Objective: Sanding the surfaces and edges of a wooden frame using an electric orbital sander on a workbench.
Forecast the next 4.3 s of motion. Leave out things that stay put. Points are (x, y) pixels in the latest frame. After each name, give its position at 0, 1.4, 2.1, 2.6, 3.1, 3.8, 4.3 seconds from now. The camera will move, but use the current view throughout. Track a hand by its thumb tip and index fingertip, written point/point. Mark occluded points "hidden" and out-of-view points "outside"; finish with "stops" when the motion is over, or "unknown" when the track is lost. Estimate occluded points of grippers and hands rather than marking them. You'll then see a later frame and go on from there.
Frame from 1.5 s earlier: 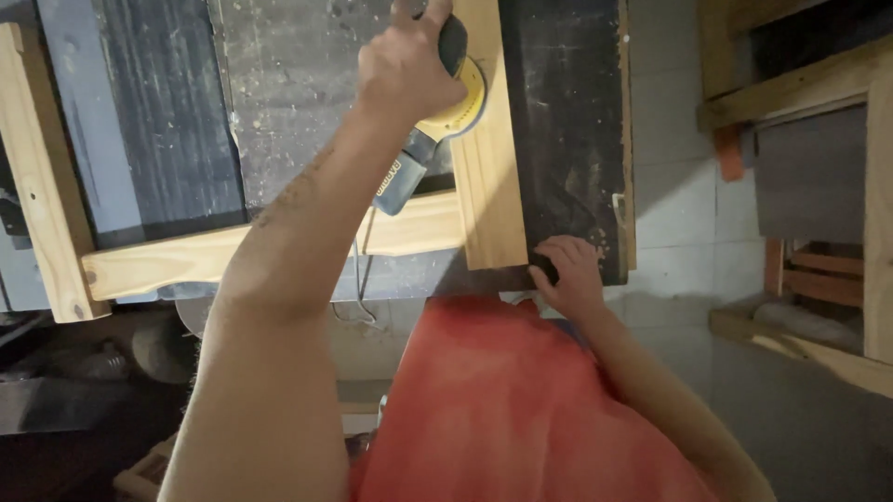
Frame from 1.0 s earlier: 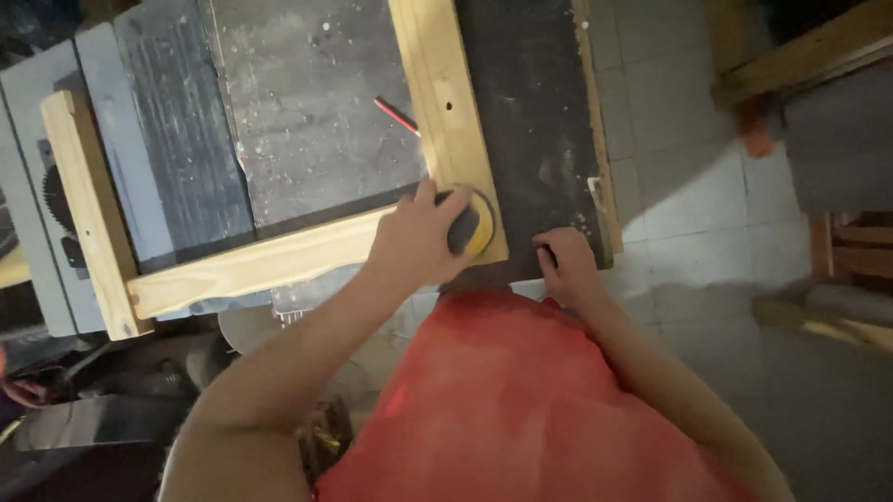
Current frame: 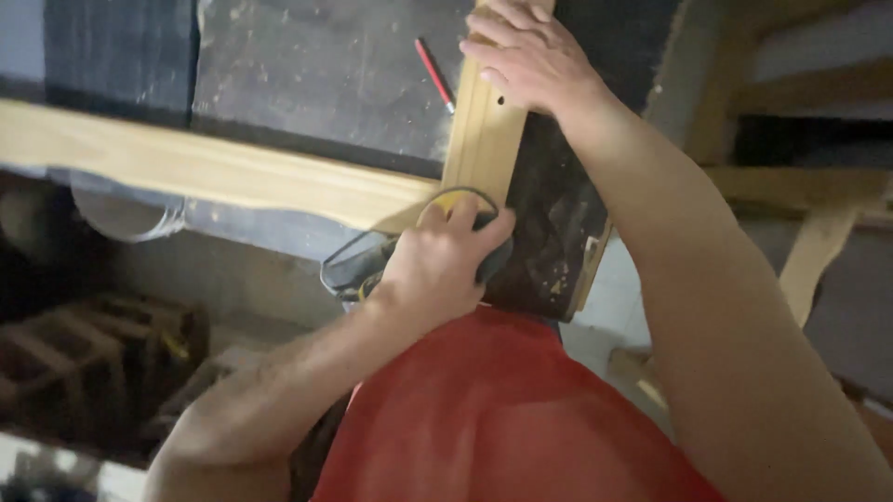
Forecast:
yellow and grey orbital sander: (444, 234) (500, 343) (540, 232) (488, 289) (521, 142) (460, 318) (500, 172)
light pine wooden frame: (356, 192) (421, 272) (390, 263) (401, 261) (341, 235) (424, 277) (362, 257)
left hand: (474, 275)/(504, 218) (524, 375)/(535, 332) (542, 245)/(552, 188) (493, 306)/(485, 244) (525, 140)/(526, 70) (463, 343)/(451, 285) (506, 178)/(500, 105)
right hand: (490, 68)/(469, 46) (510, 109)/(494, 76) (508, 106)/(488, 78) (519, 80)/(494, 54) (500, 113)/(494, 69) (551, 70)/(541, 23) (533, 66)/(525, 27)

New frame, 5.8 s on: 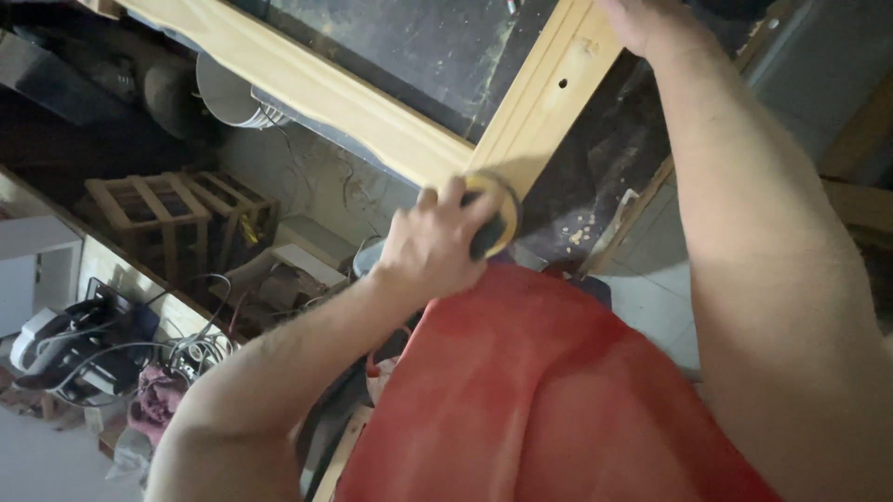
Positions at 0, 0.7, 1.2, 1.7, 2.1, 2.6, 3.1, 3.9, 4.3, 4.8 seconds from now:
yellow and grey orbital sander: (481, 220) (454, 253) (509, 125) (460, 212) (515, 137) (571, 70) (624, 6) (437, 237) (343, 284) (435, 307)
light pine wooden frame: (393, 134) (382, 141) (379, 135) (377, 129) (335, 58) (335, 58) (335, 58) (329, 187) (319, 206) (341, 224)
left hand: (474, 258)/(498, 198) (487, 283)/(513, 253) (506, 132)/(523, 64) (454, 235)/(483, 190) (503, 160)/(537, 86) unknown
right hand: (605, 20)/outside (602, 83)/(626, 36) unknown

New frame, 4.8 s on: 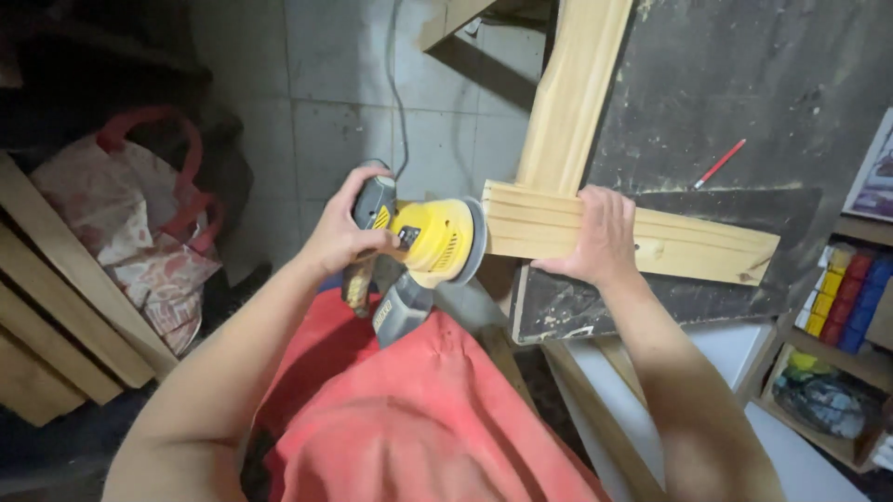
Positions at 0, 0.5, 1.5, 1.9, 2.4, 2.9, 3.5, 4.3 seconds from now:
yellow and grey orbital sander: (419, 243) (427, 226) (423, 215) (428, 226) (438, 258) (469, 253) (464, 229) (461, 145)
light pine wooden frame: (561, 132) (570, 142) (610, 139) (624, 137) (621, 155) (608, 161) (594, 136) (598, 108)
left hand: (398, 240)/(387, 171) (404, 221)/(395, 166) (401, 221)/(394, 163) (396, 241)/(383, 172) (410, 272)/(394, 192) (450, 301)/(454, 222) (440, 271)/(450, 204) (456, 117)/(490, 98)

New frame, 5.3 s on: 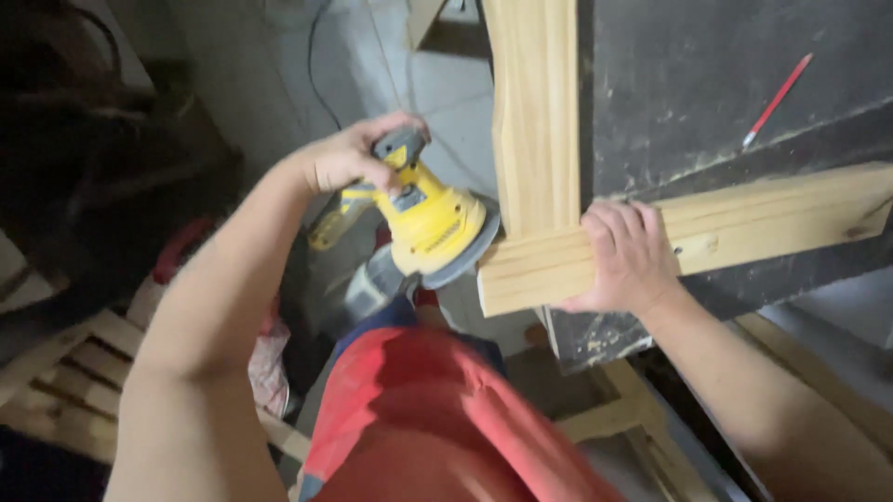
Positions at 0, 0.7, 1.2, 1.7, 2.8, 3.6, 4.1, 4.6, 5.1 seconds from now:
yellow and grey orbital sander: (419, 220) (414, 239) (417, 242) (420, 287) (429, 336) (401, 354) (445, 353) (451, 363) (440, 361)
light pine wooden frame: (539, 170) (529, 181) (539, 173) (540, 170) (541, 180) (541, 191) (528, 161) (543, 151) (539, 148)
left hand: (401, 212)/(435, 155) (394, 218)/(424, 159) (386, 238)/(400, 173) (395, 299)/(385, 239) (408, 359)/(366, 311) (383, 385)/(344, 341) (432, 386)/(387, 354) (436, 400)/(401, 359) (428, 401)/(393, 362)
right hand: (545, 304)/(580, 223) (547, 304)/(579, 221) (551, 302)/(583, 223) (555, 301)/(583, 223) (557, 293)/(584, 224) (555, 295)/(588, 225) (511, 241)/(519, 200) (455, 223)/(482, 222) (453, 222)/(484, 224)

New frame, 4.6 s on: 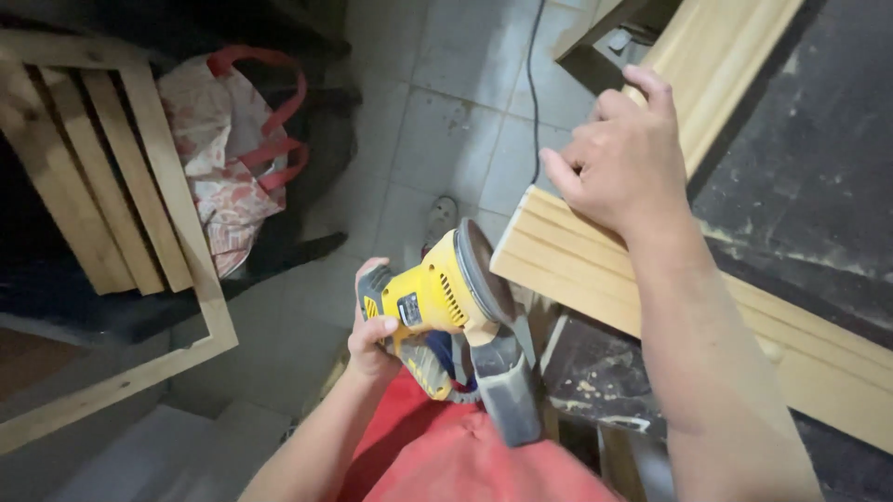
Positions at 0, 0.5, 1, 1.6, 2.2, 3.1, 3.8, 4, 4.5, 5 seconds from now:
yellow and grey orbital sander: (433, 298) (424, 287) (429, 288) (415, 274) (425, 284) (413, 271) (422, 274) (427, 281) (425, 271) (420, 267)
left hand: (394, 320)/(386, 263) (388, 313)/(377, 258) (389, 307)/(384, 259) (380, 296)/(372, 246) (388, 308)/(378, 253) (371, 293)/(365, 240) (382, 299)/(374, 244) (387, 303)/(379, 249) (386, 298)/(376, 243) (381, 298)/(369, 237)

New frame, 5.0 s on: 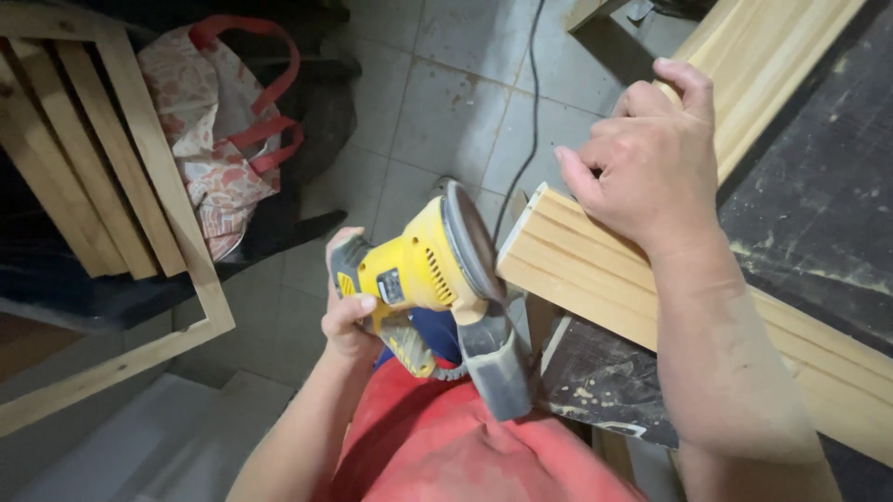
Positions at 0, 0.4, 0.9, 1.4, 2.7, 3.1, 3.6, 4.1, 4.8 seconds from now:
yellow and grey orbital sander: (416, 273) (420, 271) (442, 297) (427, 273) (438, 282) (446, 302) (450, 301) (432, 269) (452, 221)
light pine wooden frame: (734, 114) (735, 103) (743, 104) (741, 87) (749, 70) (753, 80) (756, 84) (759, 77) (761, 60)
left hand: (374, 307)/(363, 239) (380, 297)/(372, 232) (400, 313)/(398, 259) (388, 291)/(384, 230) (400, 304)/(395, 246) (408, 324)/(400, 273) (409, 326)/(401, 276) (393, 302)/(385, 244) (416, 196)/(436, 159)
right hand: (556, 148)/(584, 176) (565, 140)/(589, 164) (571, 146)/(592, 168) (575, 144)/(599, 172) (579, 139)/(603, 173) (579, 142)/(603, 173) (575, 138)/(600, 167) (580, 136)/(603, 165) (596, 126)/(620, 167)

